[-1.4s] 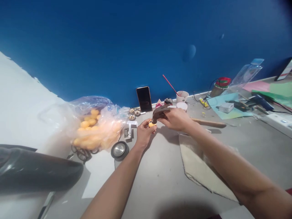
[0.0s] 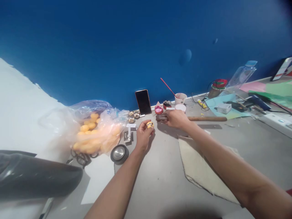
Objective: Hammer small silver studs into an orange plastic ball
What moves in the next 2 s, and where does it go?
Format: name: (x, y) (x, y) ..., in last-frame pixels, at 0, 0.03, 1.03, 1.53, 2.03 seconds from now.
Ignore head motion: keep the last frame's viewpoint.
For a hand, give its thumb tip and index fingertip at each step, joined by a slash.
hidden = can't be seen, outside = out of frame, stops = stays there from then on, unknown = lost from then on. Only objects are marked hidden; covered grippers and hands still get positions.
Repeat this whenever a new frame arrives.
orange plastic ball with silver studs: (150, 125) (150, 125) (155, 129) stops
claw hammer with wooden handle: (188, 119) (188, 118) (185, 125) stops
small open cardboard box of silver studs: (128, 136) (128, 136) (128, 136) (131, 137) (146, 120)
left hand: (154, 127)/(151, 121) (154, 126)/(151, 121) (160, 129)/(157, 127) unknown
right hand: (163, 120)/(164, 118) (164, 121)/(164, 119) (151, 123)/(153, 125) (132, 129)/(135, 128) (151, 114)/(152, 116)

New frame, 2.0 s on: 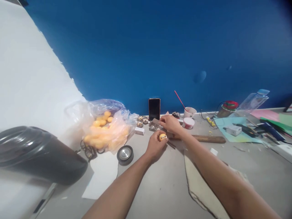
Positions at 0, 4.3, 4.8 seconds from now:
orange plastic ball with silver studs: (163, 137) hidden (153, 129)
small open cardboard box of silver studs: (155, 127) (161, 124) (161, 124)

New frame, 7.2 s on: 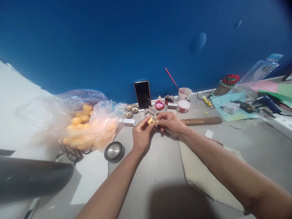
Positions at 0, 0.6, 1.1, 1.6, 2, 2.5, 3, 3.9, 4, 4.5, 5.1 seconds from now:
claw hammer with wooden handle: (189, 122) (189, 122) (189, 122) (189, 122) (189, 122) (189, 122) (182, 119) (183, 116) (186, 121) (184, 117) (184, 120)
right hand: (153, 123)/(155, 122) (155, 121)/(157, 120) (155, 123)/(155, 120) (154, 122)/(154, 121) (165, 122)/(162, 117) (166, 127)/(166, 123) (158, 117)/(161, 117) (157, 116)/(157, 111) (158, 119)/(159, 116) (157, 117)/(158, 111) (157, 119)/(160, 116)

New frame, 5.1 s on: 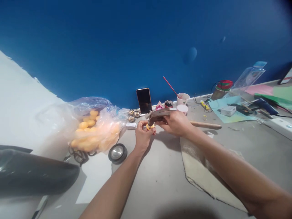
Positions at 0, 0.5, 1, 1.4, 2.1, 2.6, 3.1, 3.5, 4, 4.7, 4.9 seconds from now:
orange plastic ball with silver studs: (150, 126) (151, 126) (151, 127) (149, 124) (148, 126) (153, 124) (153, 124) (143, 123) (144, 123) (147, 123) (150, 125)
claw hammer with wooden handle: (182, 120) (181, 119) (183, 120) (201, 117) (193, 126) stops
left hand: (156, 127)/(149, 124) (157, 128)/(150, 125) (157, 128)/(150, 124) (153, 127)/(148, 122) (154, 124)/(151, 123) (158, 126)/(153, 119) (156, 125)/(151, 121) (145, 121)/(144, 121) (145, 120)/(145, 121) (152, 124)/(145, 121) (153, 127)/(151, 121)
right hand: (158, 121)/(161, 119) (158, 121)/(161, 118) (158, 122)/(162, 121) (171, 124)/(171, 122) (170, 124)/(170, 124) (156, 129)/(153, 122) (157, 126)/(154, 122) (154, 115)/(155, 117) (151, 119)/(150, 119) (158, 124)/(156, 125) (160, 124)/(158, 126)

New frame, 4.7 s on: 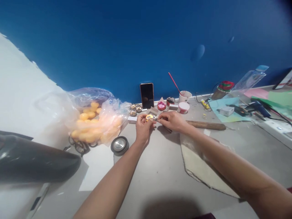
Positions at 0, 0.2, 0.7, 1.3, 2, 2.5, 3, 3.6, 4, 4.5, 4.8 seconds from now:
orange plastic ball with silver studs: (149, 118) (152, 120) (154, 125) (154, 125) (155, 119) (157, 121) (158, 121) (158, 122) stops
left hand: (154, 119)/(147, 116) (156, 122)/(154, 117) (161, 122)/(158, 123) (160, 121)/(158, 125) (161, 121)/(156, 114) (163, 122)/(159, 116) (163, 122)/(158, 116) (163, 123)/(159, 116) stops
right hand: (160, 119)/(158, 121) (162, 120)/(160, 121) (160, 123)/(158, 124) (160, 122)/(158, 123) (162, 118)/(162, 119) (162, 119)/(163, 120) stops

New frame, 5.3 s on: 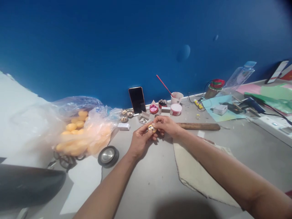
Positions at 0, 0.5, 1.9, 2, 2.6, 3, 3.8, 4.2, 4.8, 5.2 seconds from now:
orange plastic ball with silver studs: (151, 128) (151, 129) (149, 128) (149, 128) (148, 128) (148, 128) (150, 130) (146, 127) (145, 128) (146, 130)
claw hammer with wooden handle: (185, 127) (185, 127) (185, 127) (185, 127) (185, 127) (185, 127) (185, 127) (185, 127) (190, 127) (180, 131)
right hand: (150, 125)/(154, 126) (150, 126)/(154, 126) (152, 128)/(150, 127) (152, 128)/(150, 128) (152, 127)/(149, 129) (152, 127)/(149, 129) (153, 127)/(150, 129) (171, 126)/(170, 125) (170, 125)/(173, 123) (165, 130)/(170, 128)

